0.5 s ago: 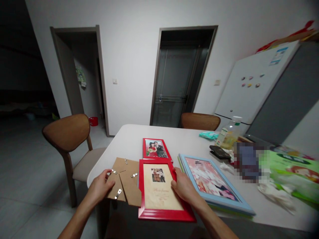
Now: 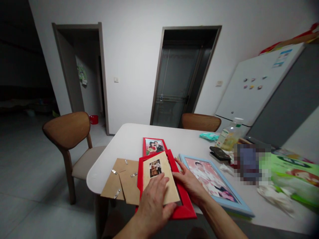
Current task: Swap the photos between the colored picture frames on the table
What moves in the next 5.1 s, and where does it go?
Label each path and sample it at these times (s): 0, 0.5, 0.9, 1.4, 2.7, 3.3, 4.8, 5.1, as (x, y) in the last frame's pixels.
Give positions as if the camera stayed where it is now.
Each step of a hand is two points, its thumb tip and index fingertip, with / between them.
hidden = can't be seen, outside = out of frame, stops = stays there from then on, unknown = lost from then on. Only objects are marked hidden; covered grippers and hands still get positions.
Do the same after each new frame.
larger brown backing board: (123, 181) (123, 181) (123, 181) (123, 181) (123, 181) (123, 181) (125, 175) (140, 174)
purple wedding photo with cream back: (159, 178) (135, 179) (141, 183) (142, 182) (167, 187) (162, 183) (164, 186) (164, 186)
left hand: (171, 204)/(170, 180) (124, 186)/(123, 172) (127, 193)/(127, 180) (135, 196)/(137, 184) (151, 198)/(150, 182) (153, 207)/(155, 191) (114, 194)/(117, 181) (134, 192)/(136, 179)
right hand: (172, 171)/(174, 158) (177, 179)/(174, 173) (176, 182)/(175, 182) (169, 181)/(165, 172) (177, 176)/(171, 165) (173, 174)/(167, 165) (124, 200)/(126, 184) (154, 193)/(147, 175)

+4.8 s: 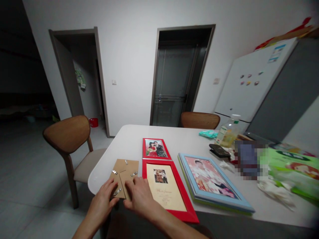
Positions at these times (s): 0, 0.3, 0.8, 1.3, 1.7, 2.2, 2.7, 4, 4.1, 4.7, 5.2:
larger red picture frame: (165, 189) (165, 189) (161, 187) (157, 188) stops
larger brown backing board: (125, 177) (138, 176) (164, 185) (157, 185) (155, 184) (154, 182) (156, 183) (153, 182) (152, 181) (154, 184) (157, 184)
left hand: (115, 197)/(118, 183) (135, 193)/(136, 181) (159, 203)/(162, 195) (159, 228)/(155, 201) (157, 223)/(153, 208) (156, 217)/(151, 206) (156, 219)/(152, 198) (155, 219)/(152, 199) (155, 220)/(152, 194) (155, 220)/(152, 196) (160, 217)/(164, 199)
right hand: (125, 202)/(127, 186) (154, 194)/(147, 176) (179, 206)/(169, 191) (171, 204)/(165, 191) (171, 203)/(166, 190) (168, 198)/(165, 187) (170, 182)/(167, 181) (147, 178)/(146, 182) (146, 181)/(146, 184) (152, 162)/(155, 166) (168, 159)/(165, 160)

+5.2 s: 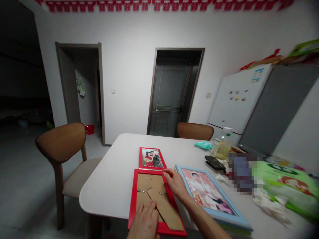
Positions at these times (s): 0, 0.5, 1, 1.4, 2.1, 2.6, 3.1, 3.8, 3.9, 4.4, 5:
larger red picture frame: (155, 200) (188, 181) (214, 189) (206, 190) stops
purple wedding photo with cream back: hidden (186, 178) (211, 187) (206, 188) stops
smaller red picture frame: (152, 159) (152, 159) (152, 159) (154, 157) (152, 193) (143, 183) (147, 188) (147, 191) stops
smaller brown backing board: hidden hidden hidden hidden hidden (143, 179) (147, 187) (147, 188) stops
photo of couple in red dress and dark suit: (152, 158) (152, 158) (152, 158) (153, 156) (151, 189) hidden hidden hidden hidden hidden hidden
left hand: (156, 236)/(161, 215) (175, 184)/(160, 168) (195, 207)/(191, 190) (165, 177)/(159, 165) (155, 227)/(160, 207) (136, 191)/(127, 175) (134, 212)/(128, 194) (140, 220)/(142, 204) (139, 220)/(141, 200) (139, 222)/(139, 198) (139, 222)/(140, 198)
right hand: (165, 171)/(162, 171) (191, 183)/(187, 174) (222, 186)/(215, 179) (183, 183)/(177, 174) (170, 189)/(170, 179) (148, 192)/(145, 180) (154, 204)/(147, 196) (147, 197)/(142, 194) (154, 191)/(149, 187) (155, 183)/(153, 183) (143, 174)/(144, 175)

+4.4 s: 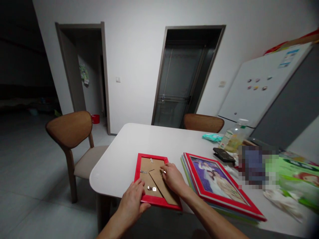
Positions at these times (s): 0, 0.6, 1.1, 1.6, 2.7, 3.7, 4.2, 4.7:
smaller red picture frame: (155, 180) (154, 178) (157, 179) (158, 180) (160, 177) (159, 179) (163, 180) (163, 180)
smaller brown backing board: (154, 178) (153, 178) (155, 178) (154, 175) (116, 173) stops
photo of couple in red dress and dark suit: hidden hidden hidden hidden (160, 175) (136, 175) (139, 174) (140, 172)
left hand: (146, 205)/(146, 184) (146, 205)/(147, 184) (146, 206)/(146, 183) (147, 203)/(146, 180) (129, 179)/(128, 166) (121, 181)/(123, 168) (126, 186)/(129, 175) (135, 192)/(143, 175)
right hand: (162, 171)/(159, 171) (150, 162)/(150, 163) (154, 163)/(152, 160) (160, 178)/(157, 173) (172, 167)/(174, 157) (174, 177)/(171, 170) (166, 177)/(163, 168) (147, 170)/(149, 158)

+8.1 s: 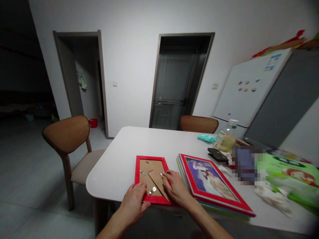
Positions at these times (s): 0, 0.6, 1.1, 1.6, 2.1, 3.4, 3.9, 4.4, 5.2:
larger red picture frame: (211, 181) (211, 181) (211, 181) (211, 181) (211, 181) (211, 181) (211, 181) (188, 185) (157, 161)
smaller red picture frame: (155, 179) (154, 180) (155, 179) (154, 181) (153, 182) (173, 160) (215, 177) (187, 165) (157, 149)
photo of couple in red dress and dark suit: hidden hidden hidden hidden hidden (175, 157) (214, 175) (186, 163) (157, 147)
stacked light blue and green picture frames: (215, 210) (215, 210) (215, 210) (215, 210) (215, 210) (215, 210) (215, 210) (188, 190) (158, 164)
left hand: (148, 204)/(149, 189) (149, 204)/(148, 187) (149, 203)/(148, 188) (147, 206)/(148, 187) (147, 208)/(147, 189) (176, 168)/(162, 154) (202, 192)/(197, 179) (167, 186)/(166, 164) (145, 142)/(138, 132)
right hand: (164, 180)/(161, 175) (166, 178)/(163, 179) (154, 200)/(150, 197) (147, 177)/(143, 176) (147, 170)/(144, 170) (186, 166)/(184, 158) (226, 175)/(219, 169) (199, 171)/(193, 168) (164, 140)/(170, 127)

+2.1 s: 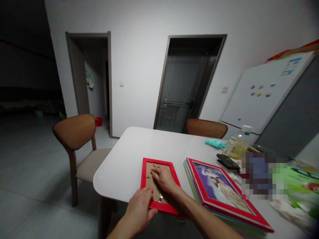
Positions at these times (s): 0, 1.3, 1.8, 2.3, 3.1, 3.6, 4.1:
larger red picture frame: (223, 190) (223, 190) (223, 190) (197, 190) (167, 164) stops
smaller red picture frame: (160, 185) (184, 164) (227, 184) (196, 170) (166, 151) stops
photo of couple in red dress and dark suit: hidden (187, 161) (226, 182) (196, 168) (166, 149) stops
stacked light blue and green picture frames: (228, 224) (228, 224) (228, 224) (196, 196) (168, 167) stops
left hand: (154, 211)/(154, 192) (190, 173)/(174, 157) (214, 200)/(207, 185) (175, 190)/(174, 168) (154, 144)/(146, 133) (172, 140)/(162, 131) (154, 133)/(162, 151)
right hand: (154, 172)/(151, 172) (197, 171)/(194, 162) (240, 184)/(230, 176) (209, 177)/(202, 174) (174, 143)/(180, 130) (173, 141)/(172, 132) (168, 139)/(166, 153)

